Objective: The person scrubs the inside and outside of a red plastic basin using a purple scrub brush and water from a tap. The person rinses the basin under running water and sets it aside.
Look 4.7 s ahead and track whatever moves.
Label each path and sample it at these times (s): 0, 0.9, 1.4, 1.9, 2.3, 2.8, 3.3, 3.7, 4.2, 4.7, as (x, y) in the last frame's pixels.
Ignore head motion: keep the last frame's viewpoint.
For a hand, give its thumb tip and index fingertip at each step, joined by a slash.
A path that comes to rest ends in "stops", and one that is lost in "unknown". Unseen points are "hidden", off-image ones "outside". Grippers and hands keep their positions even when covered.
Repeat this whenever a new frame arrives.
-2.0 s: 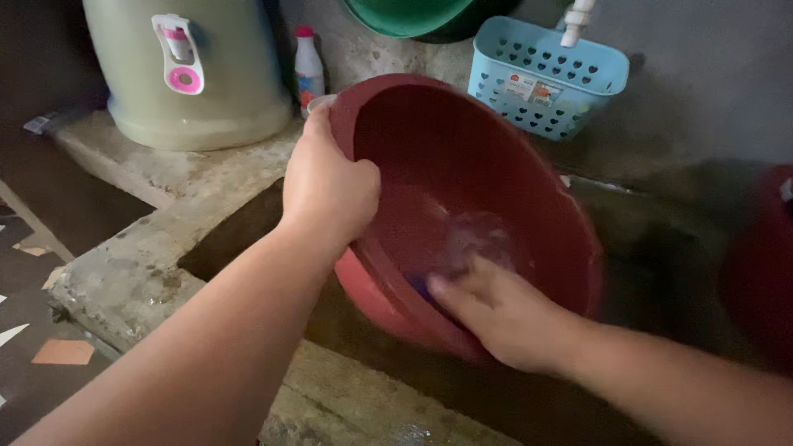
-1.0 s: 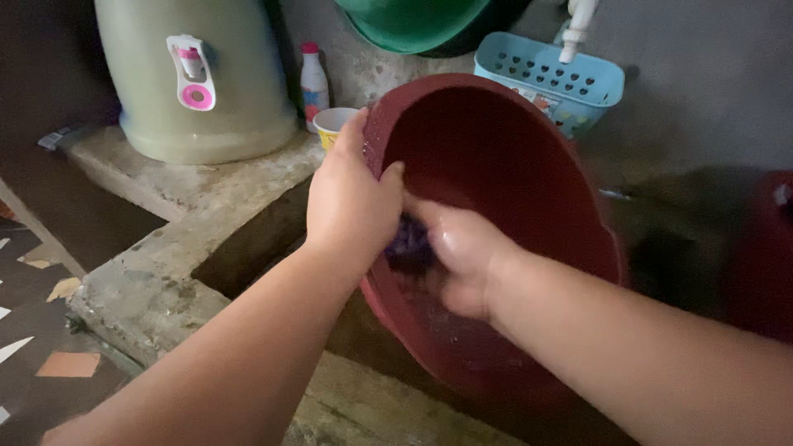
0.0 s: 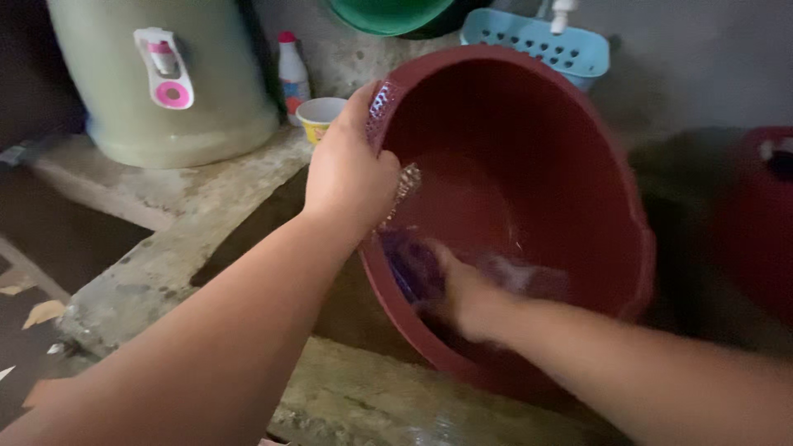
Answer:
red plastic basin: (502, 221) (502, 222) (490, 217) (494, 212) (490, 209) (480, 215) (497, 216) (490, 214) (489, 212) (482, 201)
purple scrub brush: (411, 266) (458, 178) (458, 262) (395, 248) (468, 178) (509, 306) (467, 304) (469, 308) (444, 290) (456, 279)
left hand: (377, 154)/(372, 81) (377, 155)/(371, 92) (357, 156)/(345, 94) (366, 151)/(355, 90) (365, 156)/(352, 91) (357, 161)/(338, 103) (374, 158)/(355, 99) (378, 154)/(361, 87) (375, 157)/(351, 94) (383, 145)/(348, 97)
right hand: (421, 312)/(421, 248) (455, 200)/(475, 172) (475, 280)/(459, 237) (408, 283)/(413, 216) (476, 212)/(482, 157) (485, 314)/(496, 297) (419, 282)/(423, 289) (447, 290)/(434, 263) (451, 309)/(430, 299) (447, 325)/(451, 315)

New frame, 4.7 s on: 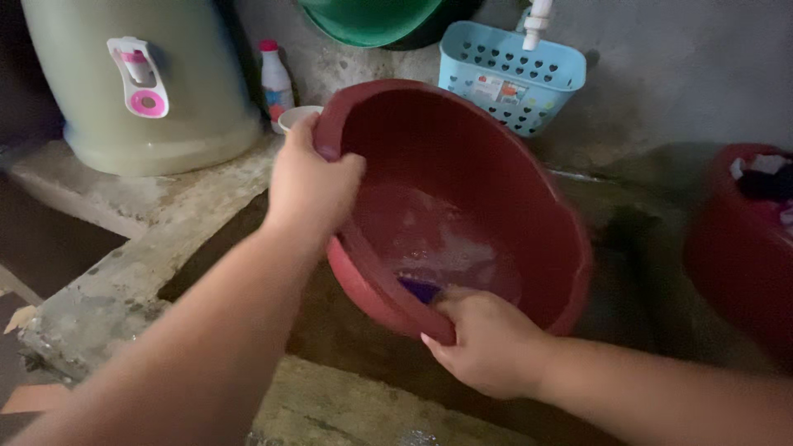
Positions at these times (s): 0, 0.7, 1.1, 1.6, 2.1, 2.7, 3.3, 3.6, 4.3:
red plastic basin: (449, 213) (442, 206) (461, 213) (461, 211) (442, 203) (442, 208) (440, 210) (466, 222) (510, 230)
purple scrub brush: (424, 291) (409, 260) (464, 310) (441, 314) (436, 304) (418, 293) (515, 273) (549, 311) (542, 356)
left hand: (350, 157)/(317, 109) (351, 179)/(334, 110) (364, 182)/(359, 107) (373, 179)/(362, 106) (349, 166)/(332, 109) (353, 173)/(334, 114) (345, 173)/(329, 115) (372, 167)/(369, 101) (421, 211)/(399, 141)
right hand: (413, 338)/(420, 327) (393, 258)/(390, 248) (478, 339)/(479, 298) (380, 261)/(388, 262) (451, 329)/(427, 276) (385, 280)/(374, 270) (532, 314)/(540, 266) (543, 320)/(570, 307) (544, 350)/(542, 363)

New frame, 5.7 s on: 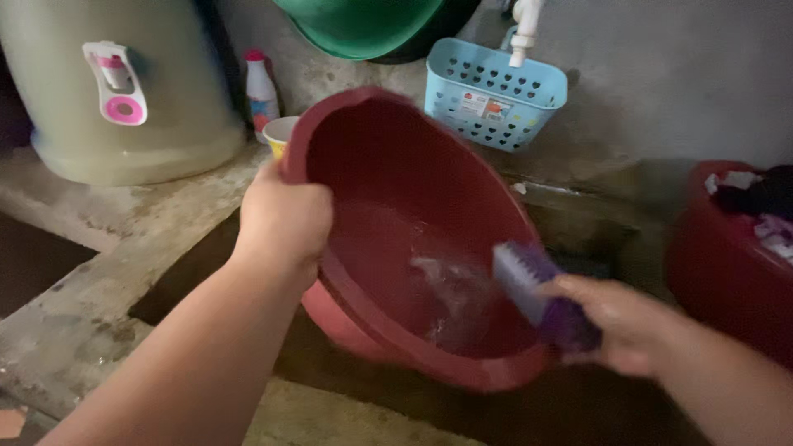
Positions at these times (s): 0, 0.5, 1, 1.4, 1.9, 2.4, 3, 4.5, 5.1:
red plastic basin: (415, 242) (448, 239) (449, 225) (469, 217) (424, 231) (390, 242) (402, 234) (393, 200) (374, 137)
purple scrub brush: (543, 295) (489, 349) (480, 350) (489, 349) (532, 310) (554, 242) (568, 159) (563, 110) (614, 134)
left hand: (322, 196)/(321, 150) (387, 174)/(384, 112) (356, 216)/(356, 141) (351, 227)/(351, 147) (321, 222)/(321, 167) (282, 234)/(283, 212) (271, 272)/(272, 270) (300, 39)/(348, 45) (382, 55)/(393, 56)
right hand: (548, 286)/(535, 294) (489, 339)/(481, 352) (483, 344)/(477, 357) (492, 339)/(483, 351) (537, 304)/(546, 315) (564, 239)/(545, 240) (579, 154)/(572, 156) (590, 185)/(597, 122) (613, 149)/(586, 123)

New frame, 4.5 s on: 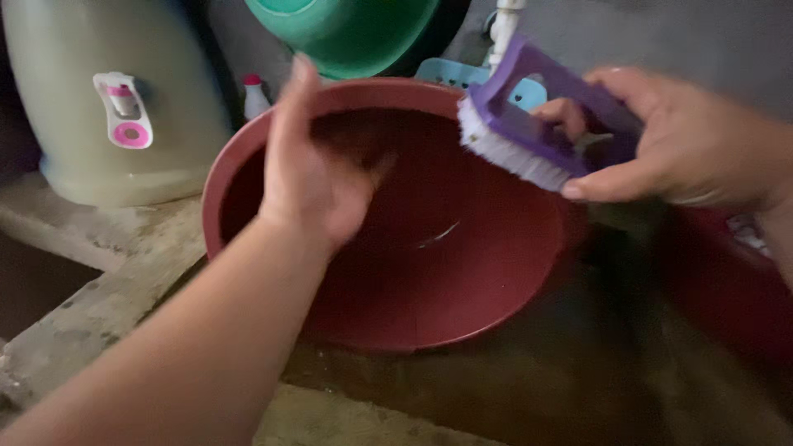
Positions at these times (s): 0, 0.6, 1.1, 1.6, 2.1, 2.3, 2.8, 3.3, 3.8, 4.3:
red plastic basin: (390, 213) (371, 156) (412, 200) (415, 201) (418, 201) (416, 201) (416, 207) (375, 190) (386, 193) (371, 201)
purple scrub brush: (545, 126) (592, 146) (590, 191) (570, 194) (543, 150) (534, 152) (580, 163) (485, 158) (473, 150) (543, 168)
left hand: (302, 72)/(346, 74) (376, 83)/(387, 83) (415, 176)/(439, 156) (450, 180)/(464, 163) (417, 127)/(489, 141) (422, 128)/(486, 138) (381, 116)/(451, 138) (449, 160)/(479, 163) (446, 189)/(471, 184) (364, 108)/(449, 131)
right hand: (574, 194)/(578, 136) (591, 160)/(567, 137) (601, 166)/(584, 172) (570, 171)/(573, 182) (534, 174)/(561, 151) (524, 169)/(551, 145) (575, 166)/(582, 153) (483, 200)/(504, 166) (477, 193)/(498, 154) (540, 166)/(542, 165)

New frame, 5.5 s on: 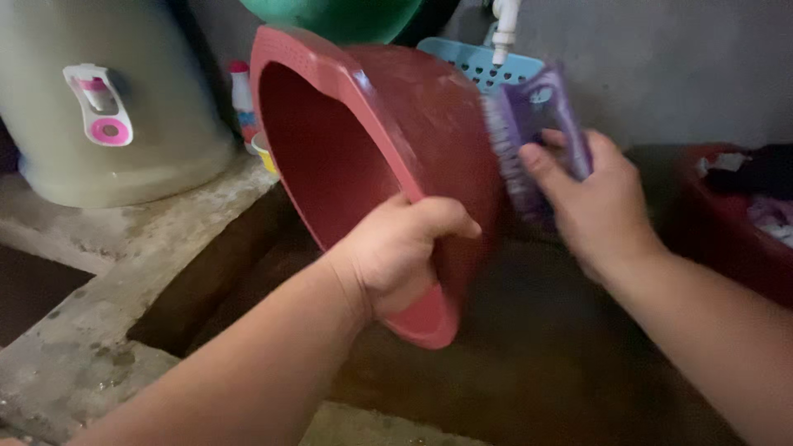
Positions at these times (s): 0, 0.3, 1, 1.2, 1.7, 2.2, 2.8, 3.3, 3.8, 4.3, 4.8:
red plastic basin: (382, 176) (388, 184) (393, 194) (386, 194) (374, 191) (373, 186) (409, 194) (409, 197) (424, 208) (438, 209) (435, 209)
purple scrub brush: (535, 146) (544, 149) (562, 127) (553, 131) (493, 168) (467, 177) (527, 135) (525, 151) (536, 130) (495, 129) (509, 149)
left hand: (472, 214)/(492, 188) (360, 94)/(474, 109) (338, 80)/(493, 116) (330, 21)/(466, 63) (457, 178)/(481, 177) (446, 255)/(468, 235) (479, 291)/(504, 256) (391, 115)/(433, 130) (352, 97)/(378, 134) (351, 107)/(386, 129) (400, 135)/(422, 159)
right hand: (524, 145)/(542, 132) (539, 148)/(544, 143) (559, 130)/(563, 126) (552, 136)/(554, 126) (500, 217)/(515, 179) (467, 231)/(491, 192) (516, 148)/(537, 122) (519, 166)/(537, 140) (531, 152)/(552, 124) (486, 165)/(522, 131) (505, 190)/(534, 154)

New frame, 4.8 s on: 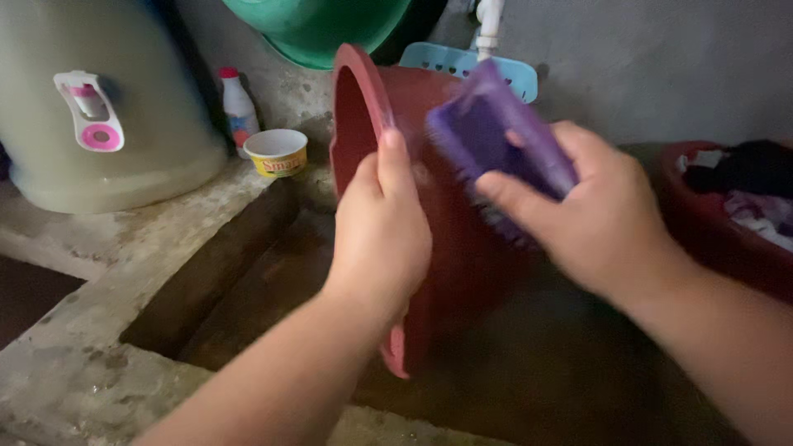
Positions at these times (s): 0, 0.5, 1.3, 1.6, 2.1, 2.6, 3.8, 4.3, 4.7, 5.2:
red plastic basin: (428, 208) (391, 222) (380, 209) (396, 209) (385, 211) (373, 218) (355, 206) (356, 221) (375, 213) (387, 208)
purple scrub brush: (498, 149) (468, 194) (430, 184) (510, 164) (508, 174) (486, 192) (455, 171) (460, 191) (486, 177) (479, 162)
left hand: (392, 136)/(413, 159) (397, 207)/(433, 228) (361, 173)/(377, 187) (360, 206)/(380, 223) (354, 249)/(373, 255) (355, 158)/(368, 203) (393, 250)/(388, 268) (368, 131)/(439, 197) (389, 145)/(394, 166) (402, 164)/(403, 186)
right hand: (495, 189)/(523, 154) (459, 228)/(486, 189) (422, 253)/(458, 204) (490, 156)/(508, 154) (488, 167)/(504, 168) (468, 203)/(489, 184) (444, 202)/(466, 177) (440, 232)/(466, 191) (477, 198)/(495, 181) (461, 181)/(483, 157)

